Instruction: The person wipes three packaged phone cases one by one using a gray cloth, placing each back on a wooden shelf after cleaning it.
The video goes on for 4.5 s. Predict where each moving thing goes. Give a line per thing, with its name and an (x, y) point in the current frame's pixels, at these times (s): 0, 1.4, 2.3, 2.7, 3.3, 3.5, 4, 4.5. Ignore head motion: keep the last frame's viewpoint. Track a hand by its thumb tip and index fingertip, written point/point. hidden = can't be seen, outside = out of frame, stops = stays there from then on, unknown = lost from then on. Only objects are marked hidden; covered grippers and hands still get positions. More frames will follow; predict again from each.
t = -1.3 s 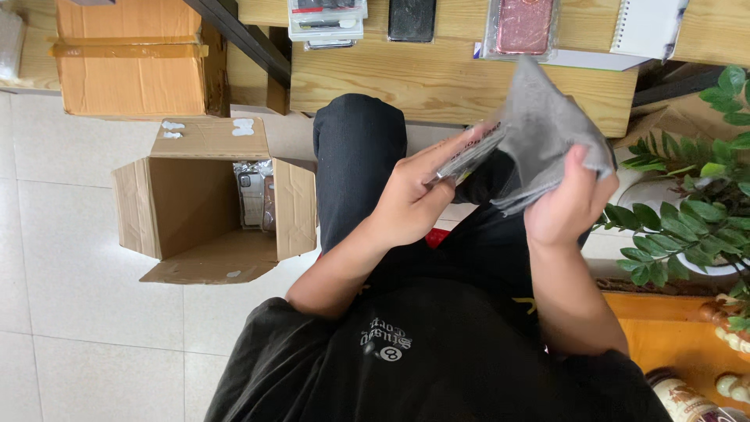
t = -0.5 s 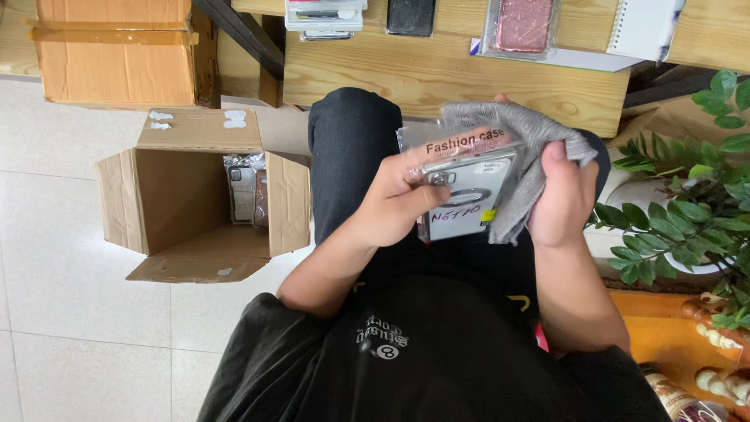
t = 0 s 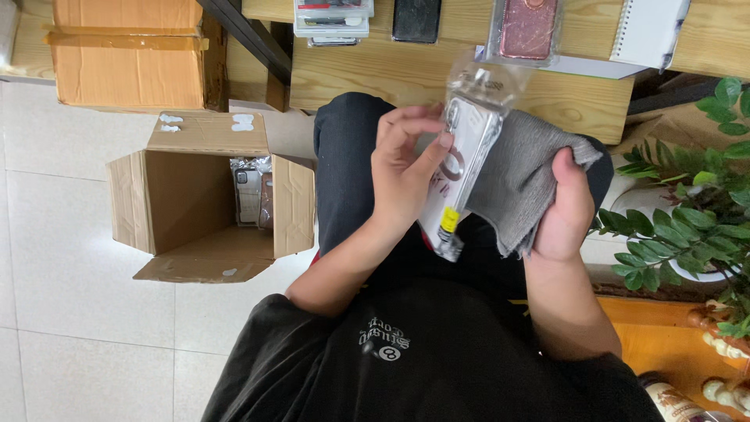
gray cloth: (521, 173) (454, 132) (421, 190) (461, 180) (431, 200) (440, 175) (495, 101) (473, 202)
clear phone case in plastic bag: (463, 166) (457, 136) (406, 131) (395, 115) (426, 123) (438, 122) (473, 169) (415, 104)
left hand: (447, 139)/(439, 128) (405, 148)/(462, 130) (380, 115)/(426, 107) (368, 103)/(388, 71) (360, 136)/(410, 99) (380, 154)/(434, 116) (485, 210)/(480, 133) (401, 132)/(393, 81)
right hand: (564, 156)/(552, 119) (436, 187)/(418, 139) (405, 227)/(383, 192) (486, 179)/(472, 148) (434, 238)/(399, 208) (438, 212)/(409, 174) (505, 118)/(490, 63) (482, 222)/(484, 180)

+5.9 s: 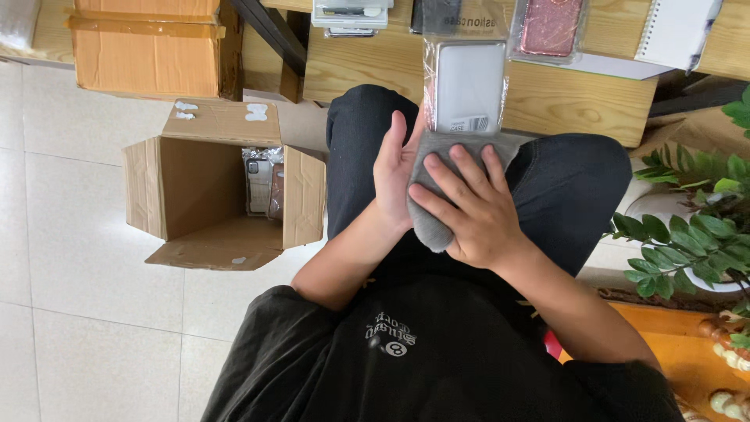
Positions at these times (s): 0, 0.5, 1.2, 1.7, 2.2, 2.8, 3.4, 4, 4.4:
gray cloth: (455, 178) (500, 113) (611, 113) (480, 169) (516, 153) (524, 161) (541, 143) (539, 161) (532, 147)
clear phone case in plastic bag: (466, 108) (468, 183) (469, 148) (472, 172) (478, 179) (481, 158) (497, 188) (476, 153) (467, 135)
left hand: (397, 113)/(442, 85) (452, 166)/(484, 113) (471, 141)/(477, 105) (497, 167)/(512, 130) (493, 180)/(516, 169) (471, 177)/(505, 120) (474, 198)/(519, 151) (467, 148)/(446, 83) (432, 121)/(470, 111)
right hand: (441, 217)/(404, 191) (481, 161)/(470, 113) (719, 128)/(647, 56) (465, 218)/(461, 164) (506, 170)/(502, 122) (513, 210)/(526, 158) (543, 152)/(537, 108) (552, 130)/(546, 118) (557, 136)/(571, 105)

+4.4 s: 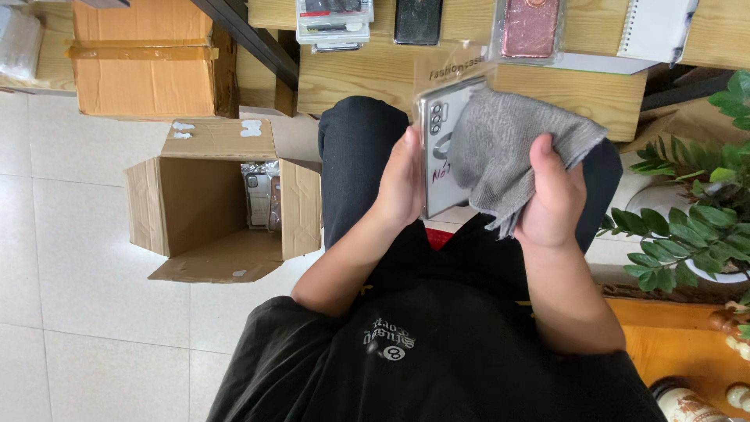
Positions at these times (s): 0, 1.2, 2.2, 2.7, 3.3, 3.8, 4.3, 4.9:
gray cloth: (513, 150) (444, 223) (474, 188) (484, 188) (475, 201) (468, 211) (462, 192) (462, 186)
clear phone case in plastic bag: (451, 141) (414, 115) (448, 134) (431, 159) (454, 155) (463, 138) (459, 131) (481, 109)
left hand: (416, 130)/(453, 118) (385, 106)/(410, 90) (450, 158)/(435, 114) (391, 138)/(429, 135) (414, 140)/(436, 135) (426, 116)/(438, 127) (425, 141)/(441, 136) (440, 146)/(445, 145)
right hand: (535, 139)/(549, 107) (436, 250)/(422, 226) (468, 171)/(466, 163) (478, 180)/(468, 169) (491, 175)/(479, 170) (480, 174)/(474, 168) (463, 169)/(464, 166) (468, 171)/(464, 165)

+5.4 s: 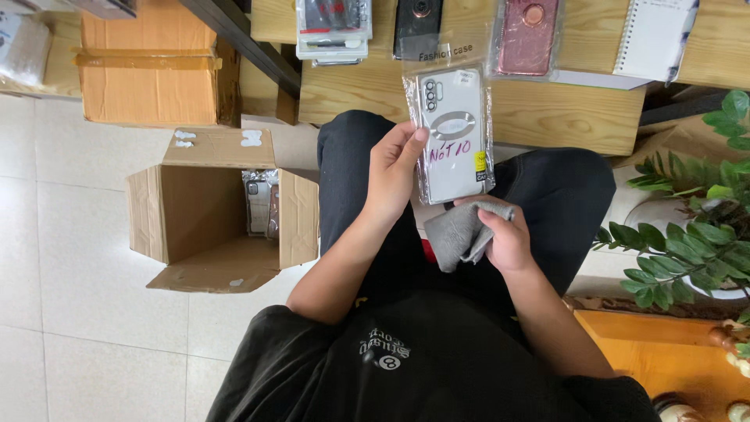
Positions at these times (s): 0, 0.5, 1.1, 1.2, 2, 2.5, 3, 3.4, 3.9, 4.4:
gray cloth: (463, 232) (514, 116) (512, 103) (513, 102) (500, 115) (476, 133) (479, 154) (524, 137) (515, 139) (501, 149)
clear phone case in plastic bag: (451, 131) (537, 28) (540, 6) (542, 5) (540, 7) (538, 14) stops
black ring phone case in plastic bag: (418, 21) (418, 21) (418, 21) (418, 21) (418, 21) (418, 19) (456, 78) (477, 101) (464, 142) (460, 140)
left hand: (423, 130)/(433, 126) (484, 61)/(478, 44) (500, 100)/(498, 61) (503, 100)/(499, 57) (509, 109)/(500, 53) (412, 55)/(399, 68) (450, 129)/(453, 106) (461, 158)/(468, 133) (420, 161)/(453, 138) (429, 165)/(463, 124)
right hand: (479, 215)/(460, 208) (543, 84)/(538, 82) (530, 63)/(527, 61) (530, 65)/(527, 59) (506, 83)/(503, 84) (478, 110)/(475, 107) (478, 129)/(472, 130) (510, 131)/(496, 134) (500, 136)/(493, 145) (503, 125)/(493, 146)

